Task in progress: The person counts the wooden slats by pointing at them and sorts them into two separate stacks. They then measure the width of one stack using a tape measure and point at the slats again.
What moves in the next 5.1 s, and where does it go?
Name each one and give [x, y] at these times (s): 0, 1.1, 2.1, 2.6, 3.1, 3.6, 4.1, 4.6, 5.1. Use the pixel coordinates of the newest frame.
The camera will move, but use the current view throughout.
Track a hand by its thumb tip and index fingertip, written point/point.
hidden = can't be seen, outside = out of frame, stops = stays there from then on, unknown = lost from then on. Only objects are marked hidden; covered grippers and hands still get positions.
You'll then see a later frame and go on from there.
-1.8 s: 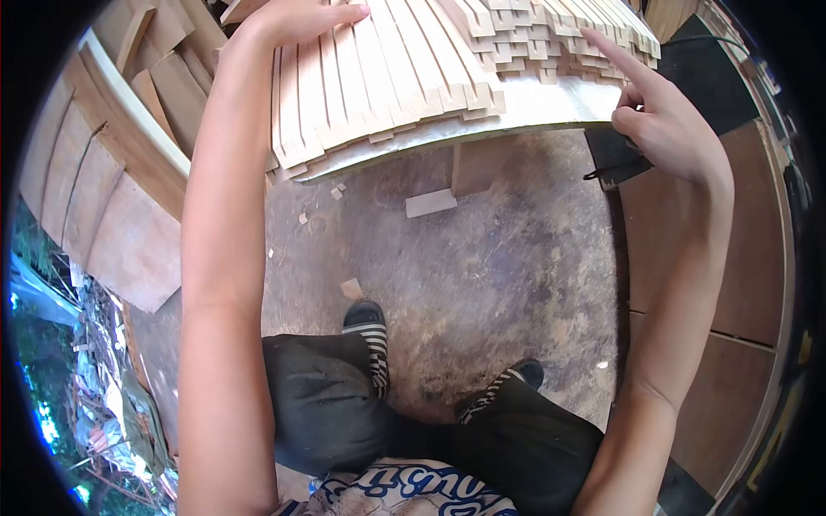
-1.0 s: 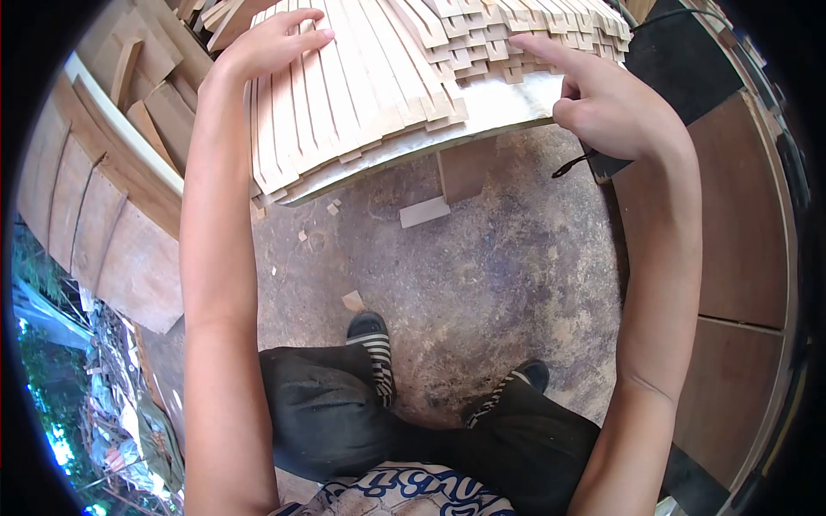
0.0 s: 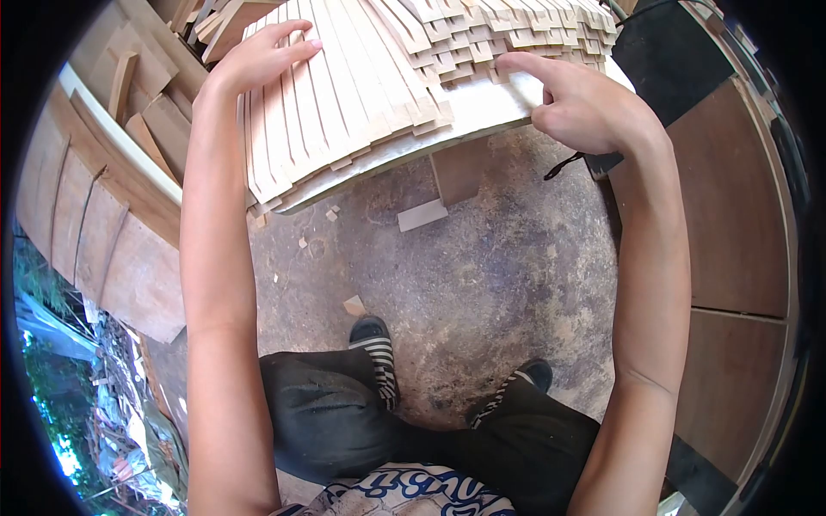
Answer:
right hand: [550, 103]/[505, 55] [551, 129]/[497, 75] [556, 125]/[495, 64] [556, 114]/[493, 50] [541, 103]/[486, 31] [540, 99]/[487, 26] [562, 104]/[474, 69] [526, 96]/[477, 29] [527, 101]/[478, 43]

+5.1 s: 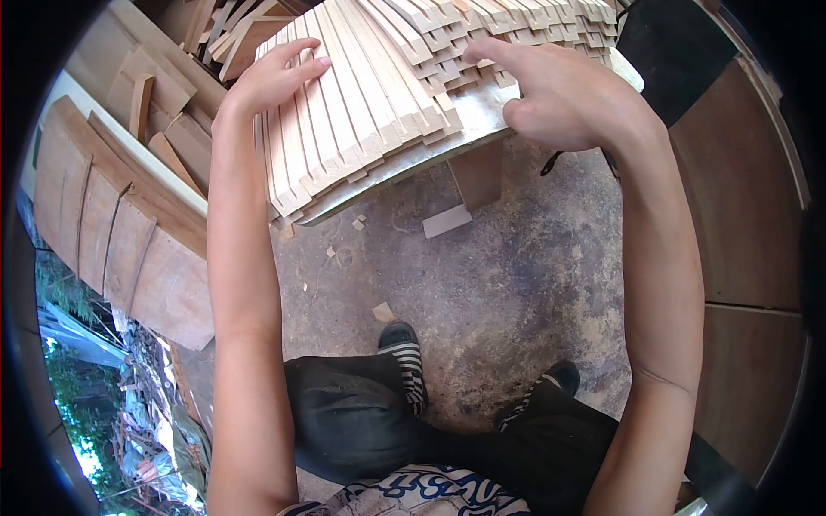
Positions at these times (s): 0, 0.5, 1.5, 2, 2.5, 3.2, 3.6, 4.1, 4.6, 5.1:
right hand: [530, 102]/[478, 48] [532, 112]/[485, 75] [524, 149]/[471, 91] [519, 146]/[472, 88] [543, 142]/[475, 87] [538, 128]/[470, 69] [528, 114]/[461, 49] [499, 94]/[453, 32] [492, 107]/[440, 53] [507, 118]/[447, 77]

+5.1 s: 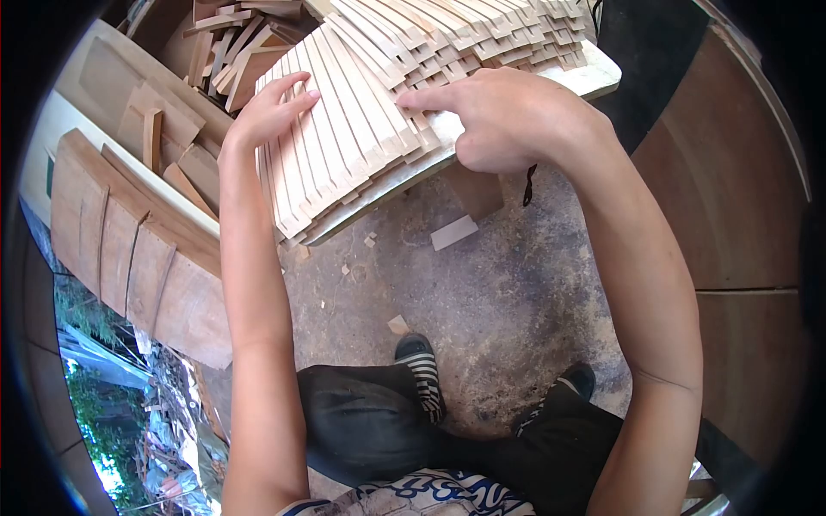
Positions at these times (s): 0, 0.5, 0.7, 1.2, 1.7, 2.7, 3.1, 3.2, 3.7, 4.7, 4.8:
blue and black tape measure: hidden [602, 121] [630, 109] [569, 131] [508, 161] [503, 141] [505, 140] [505, 140] [496, 116] hidden hidden
small bunch of pale wooden slats: hidden [372, 29] [372, 29] [372, 29] [372, 29] [372, 29] [372, 29] [372, 29] [369, 29] [343, 39] [342, 37]
left hand: [316, 90]/[306, 72] [337, 38]/[320, 32] [367, 32]/[340, 28] [389, 52]/[351, 31] [373, 51]/[338, 33] [359, 38]/[335, 31] [355, 33]/[328, 31] [357, 32]/[326, 32] [358, 28]/[330, 32] [300, 15]/[320, 16] [300, 14]/[322, 12]
right hand: [475, 130]/[420, 98] [564, 86]/[493, 43] [561, 62]/[505, 39] [538, 103]/[472, 70] [466, 144]/[425, 109] [445, 117]/[412, 99] [446, 112]/[409, 94] [447, 112]/[408, 93] [452, 92]/[413, 67] [437, 78]/[402, 27] [438, 77]/[404, 27]

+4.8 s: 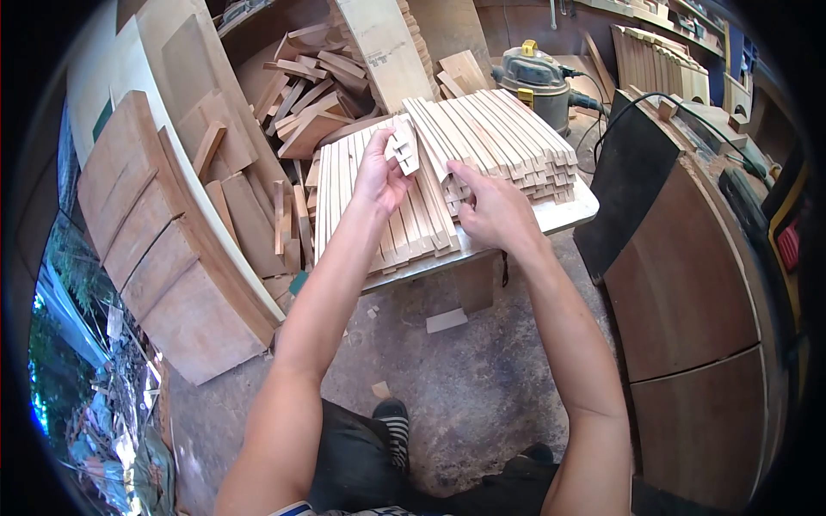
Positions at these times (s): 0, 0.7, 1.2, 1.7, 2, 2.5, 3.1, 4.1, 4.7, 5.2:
small bunch of pale wooden slats: [405, 142] [440, 100] [483, 91] [482, 92] [470, 110] [480, 110] [472, 114] stops
left hand: [393, 125]/[403, 126] [447, 108]/[426, 94] [506, 124]/[467, 104] [505, 121]/[475, 105] [478, 125]/[466, 113] [431, 137]/[415, 123] [431, 152]/[419, 128] [429, 162]/[427, 133] [431, 159]/[431, 141] [428, 161]/[424, 137]
right hand: [470, 204]/[457, 161] [488, 160]/[490, 130] [519, 155]/[523, 131] [507, 142]/[513, 117] [500, 143]/[508, 138] [502, 140]/[508, 132] [486, 143]/[495, 118] [462, 180]/[448, 151] [458, 185]/[440, 152] [445, 181]/[430, 155]

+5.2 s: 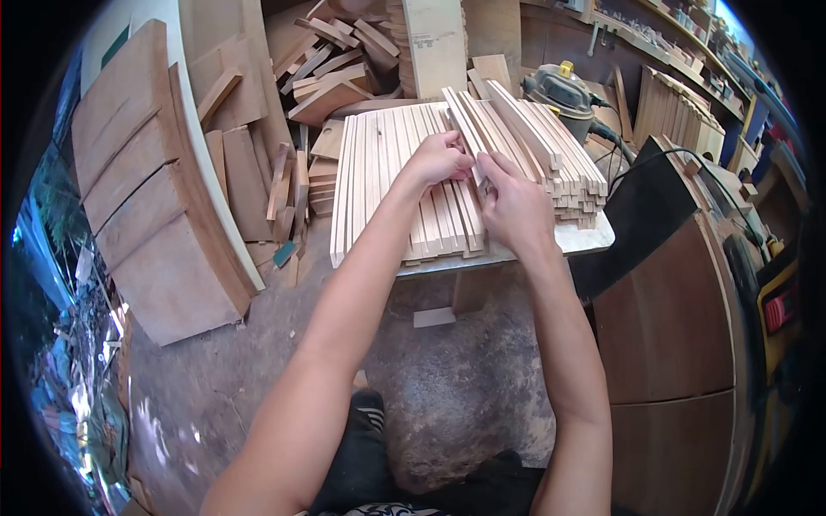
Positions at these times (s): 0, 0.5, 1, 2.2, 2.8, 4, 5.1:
blue and black tape measure: hidden hidden hidden [536, 193] hidden [495, 185] [569, 171]
single pale wooden slat: [466, 128] [463, 127] [466, 130] [483, 120] [493, 120] [469, 137] [523, 123]
left hand: [473, 159]/[469, 134] [471, 158]/[469, 133] [467, 158]/[476, 144] [493, 156]/[467, 148] [478, 155]/[467, 144] [471, 150]/[473, 146] [487, 150]/[476, 143]
right hand: [494, 185]/[483, 155] [491, 181]/[479, 151] [490, 187]/[482, 156] [535, 154]/[533, 145] [543, 156]/[540, 149] [493, 174]/[495, 167] [560, 161]/[569, 159]

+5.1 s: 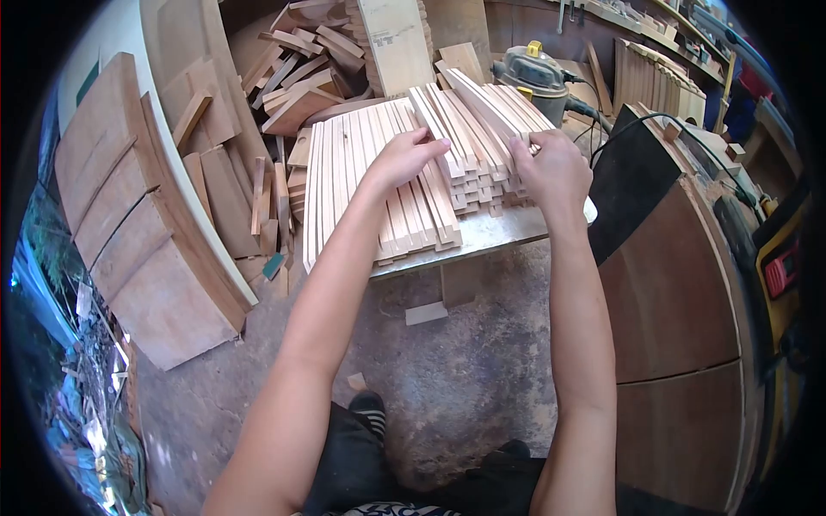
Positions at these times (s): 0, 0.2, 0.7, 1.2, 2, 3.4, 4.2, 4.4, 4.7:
blue and black tape measure: [534, 148] [534, 144] hidden hidden [558, 150] hidden [495, 228] hidden hidden
small bunch of pale wooden slats: [492, 112] [490, 112] [487, 113] [486, 113] [516, 109] [525, 122] stops
left hand: [448, 139]/[439, 134] [447, 139]/[438, 135] [447, 140]/[440, 132] [447, 141]/[440, 132] [448, 136]/[427, 113] [461, 168]/[441, 121] [447, 232]/[436, 158] [439, 244]/[425, 173] [430, 248]/[422, 180]
right hand: [524, 139]/[534, 136] [515, 129]/[527, 133] [487, 153]/[504, 155] [488, 162]/[497, 155] [545, 132]/[549, 138] [504, 169]/[519, 147] [478, 238]/[486, 231] [456, 228]/[469, 224] [457, 236]/[471, 230]

